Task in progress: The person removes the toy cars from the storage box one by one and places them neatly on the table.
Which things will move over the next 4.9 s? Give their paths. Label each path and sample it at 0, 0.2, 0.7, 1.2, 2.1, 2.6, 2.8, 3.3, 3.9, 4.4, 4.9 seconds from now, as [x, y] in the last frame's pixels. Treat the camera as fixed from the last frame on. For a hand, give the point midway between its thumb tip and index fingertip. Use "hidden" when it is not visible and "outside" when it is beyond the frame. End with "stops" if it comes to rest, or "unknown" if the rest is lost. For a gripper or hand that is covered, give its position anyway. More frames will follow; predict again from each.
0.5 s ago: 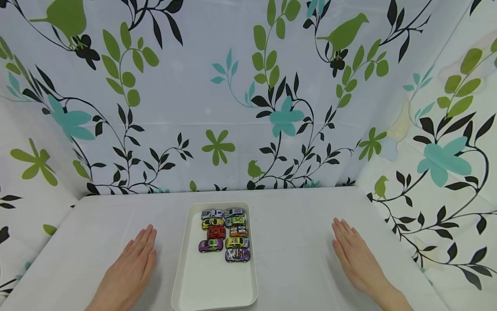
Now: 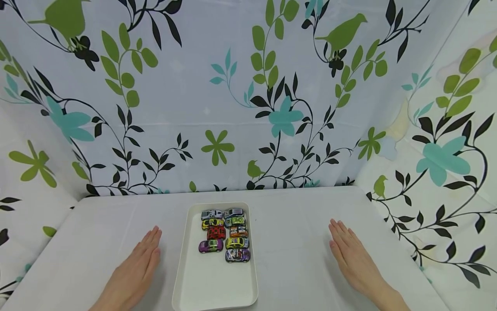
white and purple toy car: [238, 255] [238, 255] [238, 255] [238, 255] [238, 255] [237, 256] [237, 256] [236, 260] [237, 252] [252, 234] [268, 226]
left hand: [158, 240] [162, 237] [176, 232] [183, 240] stops
right hand: [324, 234] [322, 233] [305, 228] [285, 229] [241, 248] [231, 256] [231, 257] [231, 260] [232, 252] [247, 235] [261, 226]

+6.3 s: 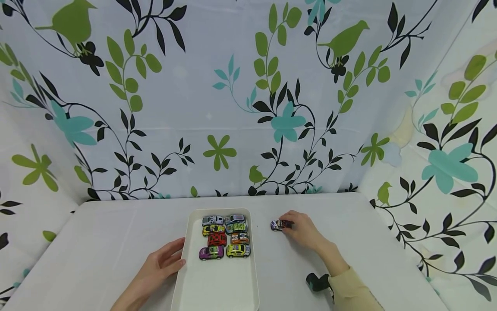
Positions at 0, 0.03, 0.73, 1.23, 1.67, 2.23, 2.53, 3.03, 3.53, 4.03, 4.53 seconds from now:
right hand: [276, 224] [276, 224] [276, 222] [277, 221] [278, 220] [273, 220] [264, 226] [245, 238] [232, 249] [230, 250] [230, 253]

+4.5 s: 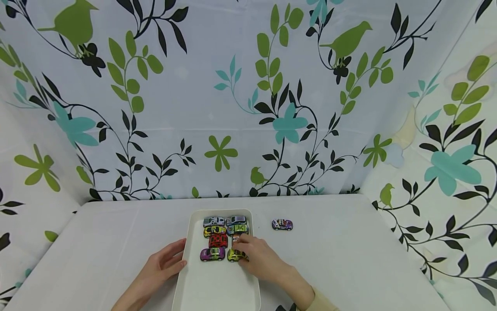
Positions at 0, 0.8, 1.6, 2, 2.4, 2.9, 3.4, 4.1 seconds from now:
yellow toy car: [238, 255] [237, 256] [242, 242] [251, 241] [258, 242] [267, 242] [276, 242] [283, 240]
right hand: [231, 255] [230, 256] [236, 242] [245, 240] [252, 241] [261, 241] [270, 241] [277, 239]

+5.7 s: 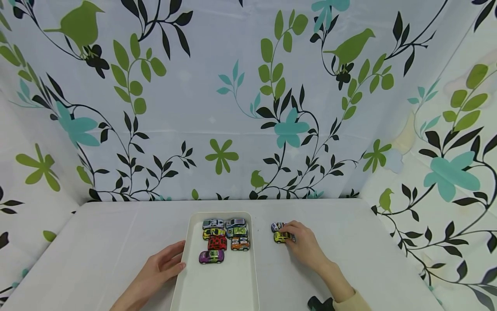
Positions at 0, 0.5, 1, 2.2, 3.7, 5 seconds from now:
orange and white toy car: [240, 244] [240, 244] [240, 244] [240, 244] [239, 249] [255, 245]
right hand: [279, 236] [277, 237] [265, 235] [236, 241] [232, 247] [247, 243]

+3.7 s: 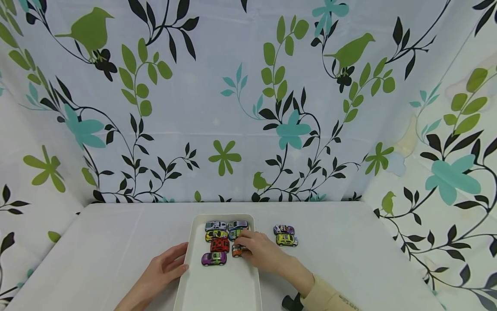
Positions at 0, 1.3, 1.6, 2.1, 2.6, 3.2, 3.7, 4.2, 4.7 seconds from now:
orange and white toy car: [241, 251] [257, 247] [260, 247] [267, 248] [272, 250] [277, 253] [282, 252] [286, 253] [289, 251]
right hand: [234, 249] [250, 245] [252, 246] [260, 246] [266, 249] [272, 251] [277, 250] [281, 251] [283, 250]

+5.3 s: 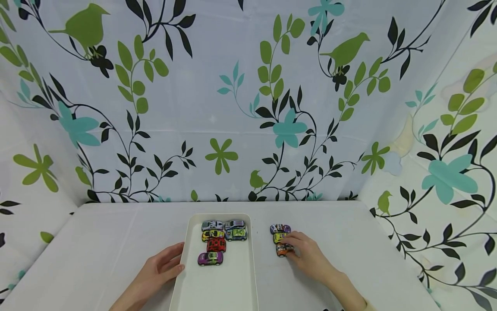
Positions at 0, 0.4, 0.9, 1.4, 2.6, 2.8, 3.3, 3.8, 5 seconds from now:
green and blue toy car: [236, 234] [236, 234] [236, 234] [236, 234] [234, 235] [235, 236] [235, 237] [236, 232] [265, 230]
right hand: [280, 247] [276, 244] [261, 237] [240, 231] [232, 234] [233, 235] [234, 234] [234, 231] [261, 229]

